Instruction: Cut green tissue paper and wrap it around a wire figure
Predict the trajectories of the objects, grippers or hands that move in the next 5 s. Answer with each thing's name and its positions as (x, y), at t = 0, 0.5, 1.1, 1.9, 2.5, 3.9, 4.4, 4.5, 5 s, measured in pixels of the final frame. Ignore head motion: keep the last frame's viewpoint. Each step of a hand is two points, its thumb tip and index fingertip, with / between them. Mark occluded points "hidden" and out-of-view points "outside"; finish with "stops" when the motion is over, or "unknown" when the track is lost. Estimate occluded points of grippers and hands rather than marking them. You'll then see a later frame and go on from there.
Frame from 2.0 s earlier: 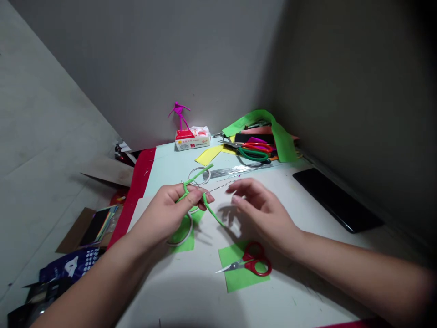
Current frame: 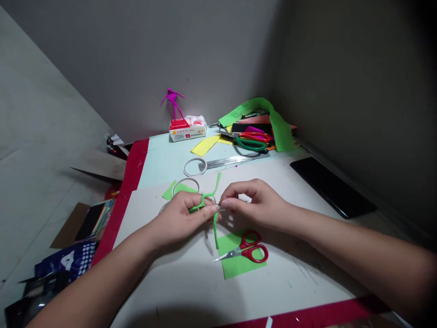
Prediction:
green-wrapped wire figure: (213, 206) (224, 187) stops
white tape roll: (173, 221) (173, 221) (171, 220) (168, 216) (203, 233) (210, 219) (195, 234) (190, 231) (191, 232)
left hand: (219, 208)/(212, 225) (183, 204)/(187, 199) (167, 216)/(173, 203) (172, 255)/(147, 267) (217, 266)/(211, 266) (232, 248)/(234, 259) (208, 241)/(192, 265) (204, 240)/(191, 263) (207, 246)/(201, 257)
right hand: (221, 204)/(223, 210) (235, 179)/(235, 183) (186, 222)/(180, 223) (237, 239)/(220, 238) (259, 286)/(236, 273) (235, 222)/(236, 228) (238, 222)/(240, 229) (237, 223)/(236, 229) (242, 224)/(239, 229)

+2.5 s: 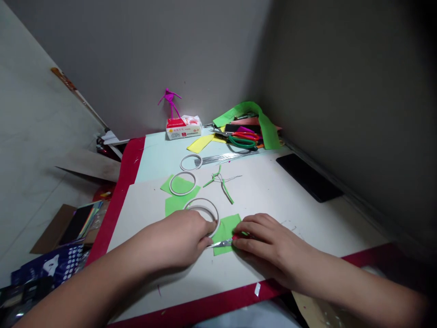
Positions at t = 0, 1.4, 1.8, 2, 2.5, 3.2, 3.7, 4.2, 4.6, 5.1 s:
white tape roll: (201, 218) (209, 200) (195, 216) (189, 215) (188, 217) (187, 213) stops
left hand: (214, 240)/(209, 242) (227, 219)/(229, 228) (206, 218)/(193, 238) (203, 218)/(191, 238) (205, 226)/(199, 238) (202, 225)/(195, 238) (202, 227)/(196, 238) (203, 225)/(197, 237) (203, 225)/(199, 236) (207, 225)/(200, 236)
right hand: (250, 254)/(231, 246) (230, 198)/(230, 202) (232, 202)/(234, 208) (231, 204)/(230, 209) (235, 207)/(233, 211) (233, 206)/(231, 211) (232, 207)/(231, 210) (234, 209)/(233, 211) (236, 205)/(239, 207) (236, 231)/(225, 233)

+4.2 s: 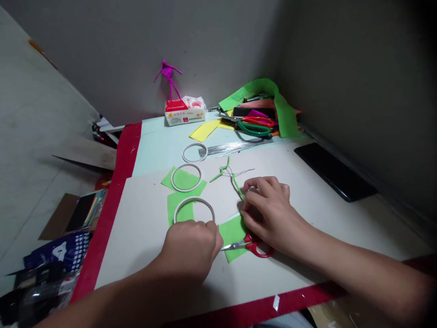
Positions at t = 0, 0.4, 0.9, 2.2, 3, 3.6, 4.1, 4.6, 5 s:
small red-handled scissors: (249, 244) (249, 244) (249, 244) hidden (245, 249) (256, 244) (239, 275) (237, 270) (234, 266)
white tape roll: (194, 215) (195, 215) (196, 214) (191, 221) (190, 221) (187, 223) (193, 226) stops
left hand: (211, 229)/(205, 241) (212, 229)/(206, 239) (217, 229)/(208, 239) (211, 239)/(205, 250) (213, 236)/(206, 238) (211, 236)/(204, 240) (206, 228)/(198, 249) (200, 227)/(195, 247) (200, 226)/(194, 247)
right hand: (248, 210)/(248, 213) (251, 205)/(255, 208) (254, 240)/(241, 243) (240, 273)/(230, 252) (262, 248)/(255, 251) (272, 243)/(272, 247) (232, 300)/outside (230, 297)/(261, 325) (226, 291)/(261, 306)

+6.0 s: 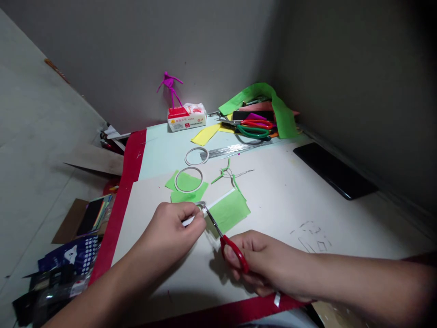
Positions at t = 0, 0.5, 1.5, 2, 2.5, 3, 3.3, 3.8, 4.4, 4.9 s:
small red-handled scissors: (225, 240) (228, 243) (265, 234) (271, 274) (259, 268) (252, 234) (248, 239) stops
white tape roll: (193, 212) (194, 211) (203, 224) (208, 231) (204, 244) (205, 239) (203, 241) (207, 240) (197, 221) (196, 218)
green tissue paper square: (229, 211) (231, 219) (271, 199) (247, 237) (236, 231) (231, 227) stops
right hand: (222, 255)/(237, 270) (224, 252)/(242, 277) (274, 240)/(265, 225) (282, 284)/(267, 272) (273, 271)/(257, 260) (266, 234)/(268, 239) (267, 233)/(267, 241) (242, 246)/(230, 241) (228, 224)/(222, 225) (244, 200)/(244, 204)

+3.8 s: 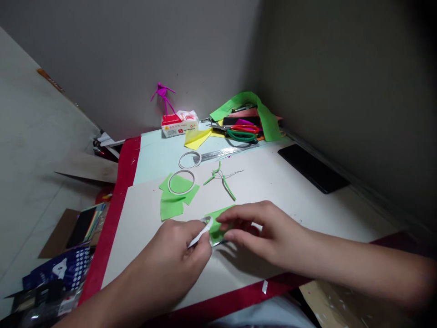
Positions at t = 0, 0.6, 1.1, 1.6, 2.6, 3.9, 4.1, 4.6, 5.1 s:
white tape roll: (198, 232) (189, 217) (188, 214) (184, 211) (184, 209) (185, 209) stops
left hand: (208, 233)/(203, 256) (214, 228)/(213, 242) (203, 216)/(194, 238) (201, 217)/(196, 230) (205, 212)/(197, 226) stops
right hand: (228, 235)/(218, 232) (216, 216)/(210, 217) (230, 196)/(231, 199) (237, 201)/(236, 205) (237, 201)/(236, 205) (237, 203)/(238, 205) (236, 202)/(241, 203) (241, 198)/(241, 198) (236, 222)/(225, 223)

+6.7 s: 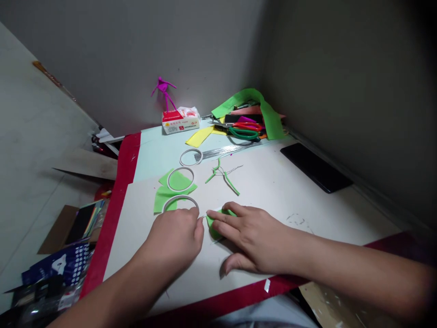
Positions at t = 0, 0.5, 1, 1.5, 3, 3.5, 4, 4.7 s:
small red-handled scissors: (239, 230) (239, 230) (240, 232) (227, 237) (218, 238) (220, 241) (221, 241) (222, 244)
white tape roll: (180, 210) (180, 211) (179, 212) (180, 213) (186, 212) stops
green tissue paper square: (217, 225) (217, 225) (217, 225) (217, 225) (216, 211) (217, 213) (225, 210) (219, 213)
left hand: (200, 218)/(194, 228) (200, 218)/(194, 225) (200, 217)/(194, 227) (198, 216)/(192, 230) (191, 214)/(189, 228) (192, 216)/(189, 229) (195, 217)/(191, 230) (195, 218)/(192, 231)
right hand: (224, 278)/(214, 229) (232, 229)/(228, 222) (258, 227)/(253, 230) (229, 249)/(246, 264) (215, 256)/(237, 265) (216, 264)/(243, 267) (220, 263)/(246, 266) (218, 271)/(245, 267)

